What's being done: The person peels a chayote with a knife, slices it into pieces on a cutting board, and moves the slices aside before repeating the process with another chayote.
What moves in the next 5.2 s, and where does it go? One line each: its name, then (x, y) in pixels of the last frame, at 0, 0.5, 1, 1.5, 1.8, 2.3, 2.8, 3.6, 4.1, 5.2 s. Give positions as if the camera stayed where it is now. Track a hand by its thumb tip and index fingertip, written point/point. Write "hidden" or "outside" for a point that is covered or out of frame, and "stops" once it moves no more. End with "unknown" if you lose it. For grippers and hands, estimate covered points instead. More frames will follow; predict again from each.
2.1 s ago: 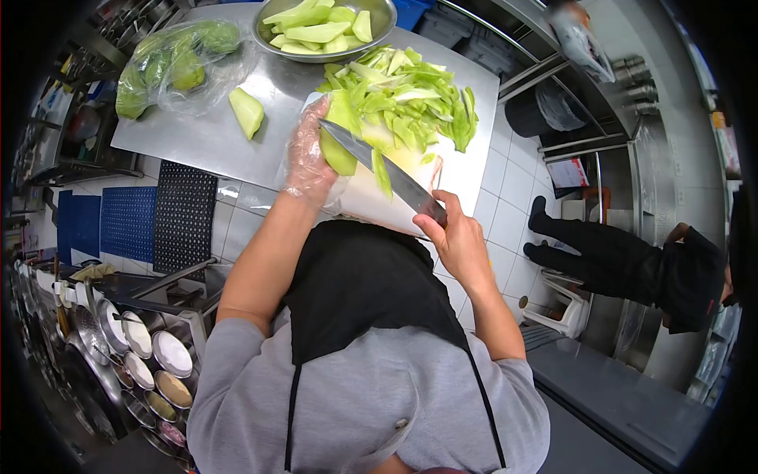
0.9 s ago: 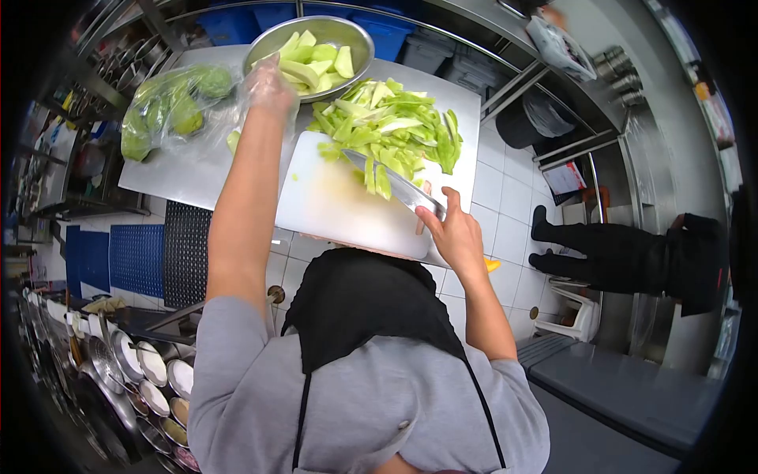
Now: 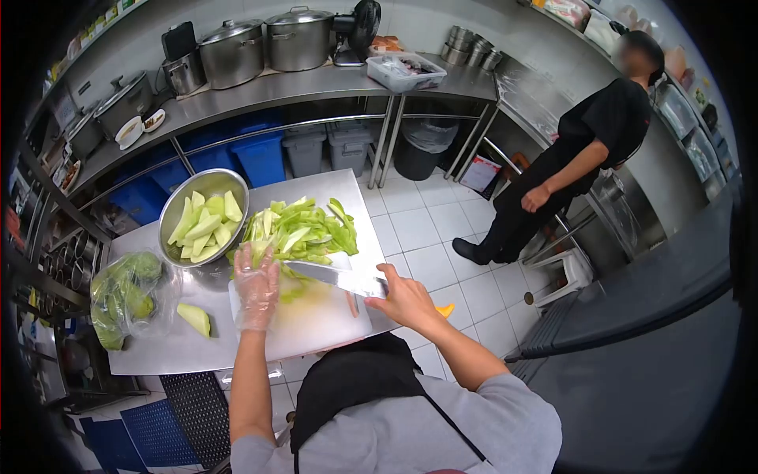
large kitchen knife with orange handle: (346, 280) (341, 296) (327, 297) (333, 300) (328, 299) (342, 300) (326, 306) (320, 294) (282, 321) (292, 311)
pale green chayote wedge: (195, 319) (195, 319) (195, 319) (195, 319) (195, 319) (195, 319) (198, 317) (203, 307) (220, 300) (226, 302)
pile of green chayote peel slices: (302, 231) (290, 243) stops
left hand: (276, 266)/(267, 252) (201, 300)/(193, 297) (175, 321)/(167, 318) (178, 311)/(172, 298) (234, 263)/(231, 248) (233, 257)/(235, 247) (195, 307)/(185, 316) (182, 293)/(197, 295) (195, 295)/(210, 286) (212, 296)/(224, 280)
right hand: (369, 302)/(383, 268) (366, 317)/(379, 285) (355, 319)/(365, 290) (361, 319)/(371, 292) (357, 320)/(368, 290) (372, 329)/(380, 295) (363, 329)/(364, 300) (336, 321)/(339, 300) (317, 343)/(320, 307) (325, 331)/(332, 292)

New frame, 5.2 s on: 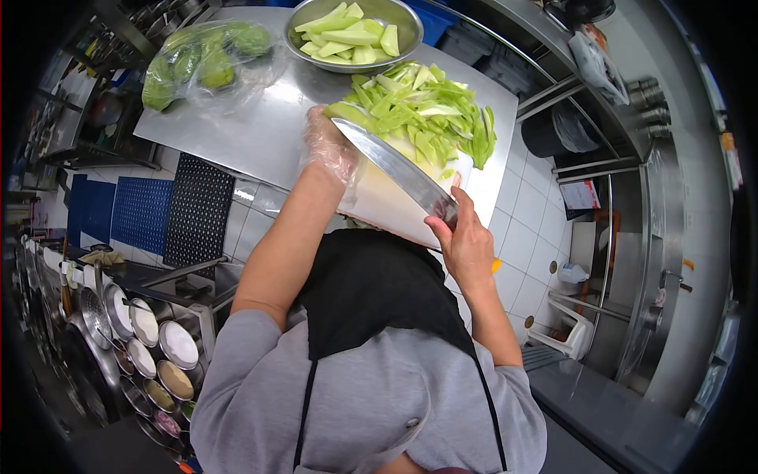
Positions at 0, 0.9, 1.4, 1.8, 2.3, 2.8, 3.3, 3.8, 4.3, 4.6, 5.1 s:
large kitchen knife with orange handle: (405, 175) (411, 159) (403, 190) (410, 155) (409, 189) (412, 164) (404, 191) (399, 186) (417, 167) (401, 195) (405, 195)
pale green chayote wedge: (346, 116) (382, 157) (367, 136) (391, 172) (376, 144) (390, 178) (364, 138) (370, 148) (370, 167) (358, 133) (363, 137)
left hand: (327, 101)/(353, 95) (370, 120)/(386, 119) (353, 99)/(368, 107) (382, 119)/(388, 127) (365, 112)/(373, 116) (389, 123)/(398, 129) (346, 107)/(367, 115) (357, 111)/(375, 126) (361, 121)/(379, 129) (345, 104)/(369, 110) (339, 104)/(364, 109)
right hand: (424, 220)/(459, 189) (428, 202)/(453, 184) (423, 233)/(457, 206) (422, 202)/(451, 182) (428, 231)/(461, 205) (430, 209)/(454, 192) (423, 234)/(454, 208) (421, 230)/(447, 207) (435, 214)/(462, 198) (426, 241)/(455, 214) (430, 237)/(460, 214)

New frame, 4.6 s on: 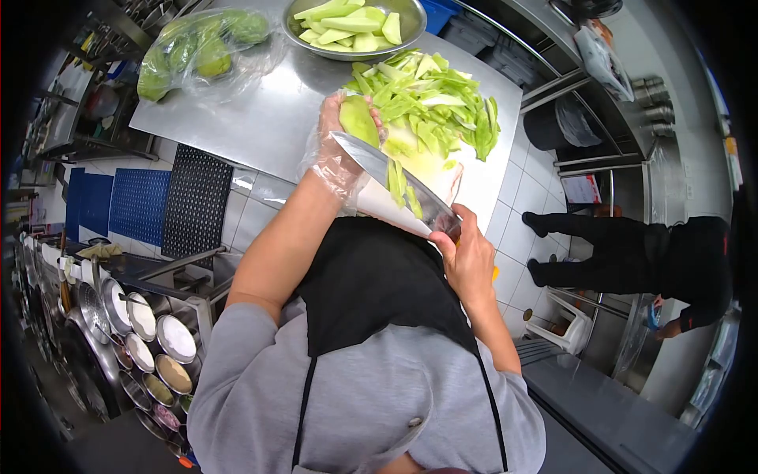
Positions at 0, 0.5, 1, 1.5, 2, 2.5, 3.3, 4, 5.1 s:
large kitchen knife with orange handle: (403, 186) (407, 186) (408, 180) (417, 176) (416, 185) (396, 166) (411, 181) (408, 177) (469, 173)
pale green chayote wedge: (359, 122) (363, 125) (365, 125) (357, 133) (359, 119) (382, 129) (363, 117) (361, 116) (423, 150)
left hand: (345, 92)/(370, 98) (339, 92)/(365, 98) (348, 95)/(369, 100) (333, 97)/(358, 98) (330, 94)/(348, 96) (355, 109)/(375, 108) (333, 88)/(364, 89) (338, 89)/(364, 93) (420, 167)/(437, 117)
right hand: (427, 234)/(458, 207) (431, 231)/(463, 207) (428, 223)/(459, 201) (437, 221)/(465, 198) (437, 229)/(471, 204) (416, 213)/(453, 186) (434, 226)/(466, 202) (429, 220)/(458, 200) (488, 214)/(519, 185)

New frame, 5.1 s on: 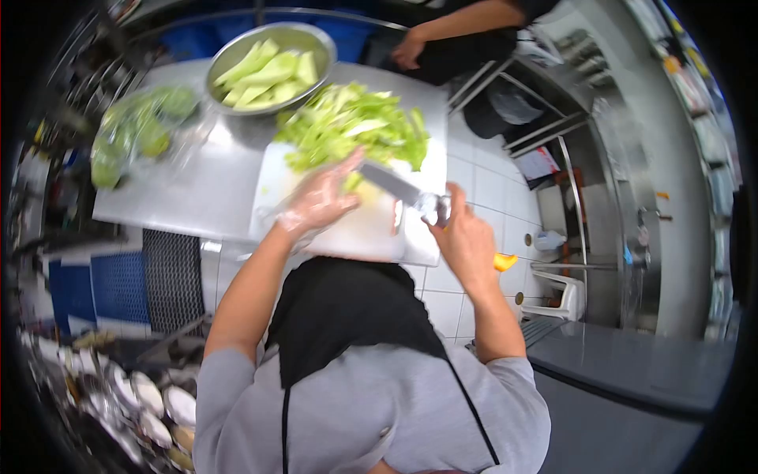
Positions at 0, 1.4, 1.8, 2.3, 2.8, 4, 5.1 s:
large kitchen knife with orange handle: (400, 190) (347, 214) (348, 215) (346, 208) (335, 192) (345, 206) (354, 212)
pale green chayote wedge: (352, 181) (275, 163) (281, 161) (288, 157) (283, 172) (303, 181) (290, 171)
left hand: (353, 198)/(358, 146) (243, 151)/(267, 138) (250, 146)/(276, 131) (253, 144)/(279, 131) (252, 159)/(270, 143) (277, 155)/(302, 140) (266, 147)/(289, 138)
right hand: (430, 222)/(452, 186) (375, 253)/(396, 218) (379, 255)/(403, 216) (376, 247)/(403, 213) (358, 230)/(387, 200) (371, 239)/(395, 212) (381, 244)/(408, 215)

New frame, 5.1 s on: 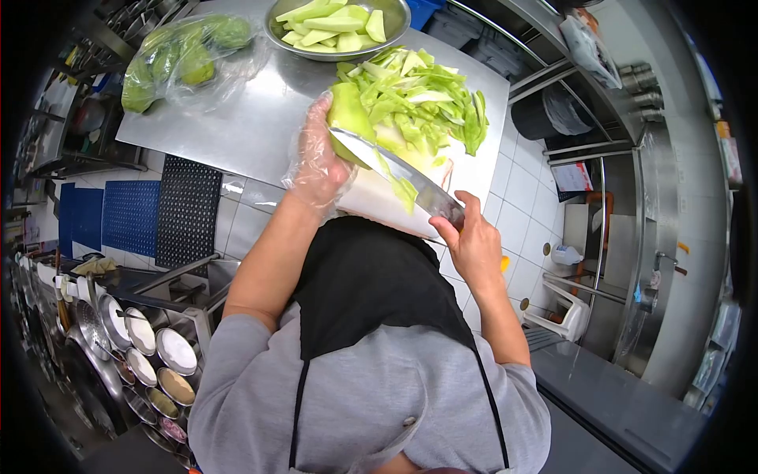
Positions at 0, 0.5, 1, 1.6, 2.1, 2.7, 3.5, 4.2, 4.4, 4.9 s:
large kitchen knife with orange handle: (407, 180) (408, 169) (436, 139) (477, 173) (426, 176) (420, 179) (420, 150) (443, 172) (459, 172) (411, 169)
pale green chayote wedge: (351, 122) (357, 146) (361, 154) (374, 145) (377, 147) (380, 139) (383, 164) (392, 141) (360, 142) (359, 148)
left hand: (330, 91)/(356, 88) (338, 97)/(361, 95) (353, 117)/(374, 120) (391, 115)/(399, 104) (366, 97)/(385, 93) (366, 97)/(385, 94) (377, 124)/(389, 131) (406, 143)/(400, 113) (363, 106)/(378, 107) (339, 113)/(361, 116)
right hand: (430, 220)/(461, 197) (428, 207)/(458, 188) (448, 176)/(491, 163) (485, 212)/(524, 198) (444, 226)/(467, 206) (440, 229)/(466, 207) (435, 191)/(462, 183) (459, 205)/(492, 187) (472, 216)/(502, 202) (434, 221)/(445, 207)

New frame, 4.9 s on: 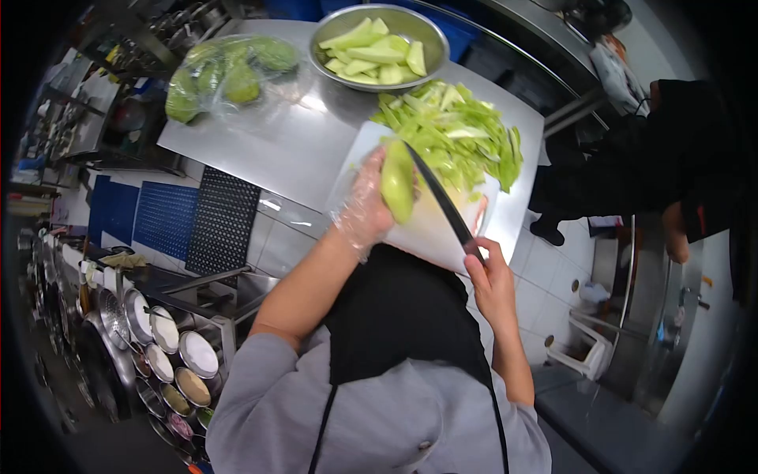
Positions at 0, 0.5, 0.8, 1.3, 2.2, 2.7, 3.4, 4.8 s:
large kitchen knife with orange handle: (447, 205) (433, 223) (433, 219) (462, 192) (436, 218) (472, 179) (452, 209) (462, 205)
pale green chayote wedge: (398, 181) (393, 161) (395, 164) (400, 194) (393, 175) (401, 185) (395, 164) (395, 158)
left hand: (380, 146)/(401, 150) (374, 134)/(391, 136) (375, 132)/(392, 135) (391, 156)/(410, 163) (379, 142)/(400, 146) (382, 152)/(402, 152) (367, 139)/(390, 132) (374, 124)/(392, 120)
right hand: (466, 256)/(477, 243) (453, 270)/(480, 246) (453, 264)/(479, 243) (475, 235)/(497, 228) (458, 259)/(479, 245) (483, 221)/(508, 218) (471, 250)/(469, 252) (480, 251)/(501, 232)

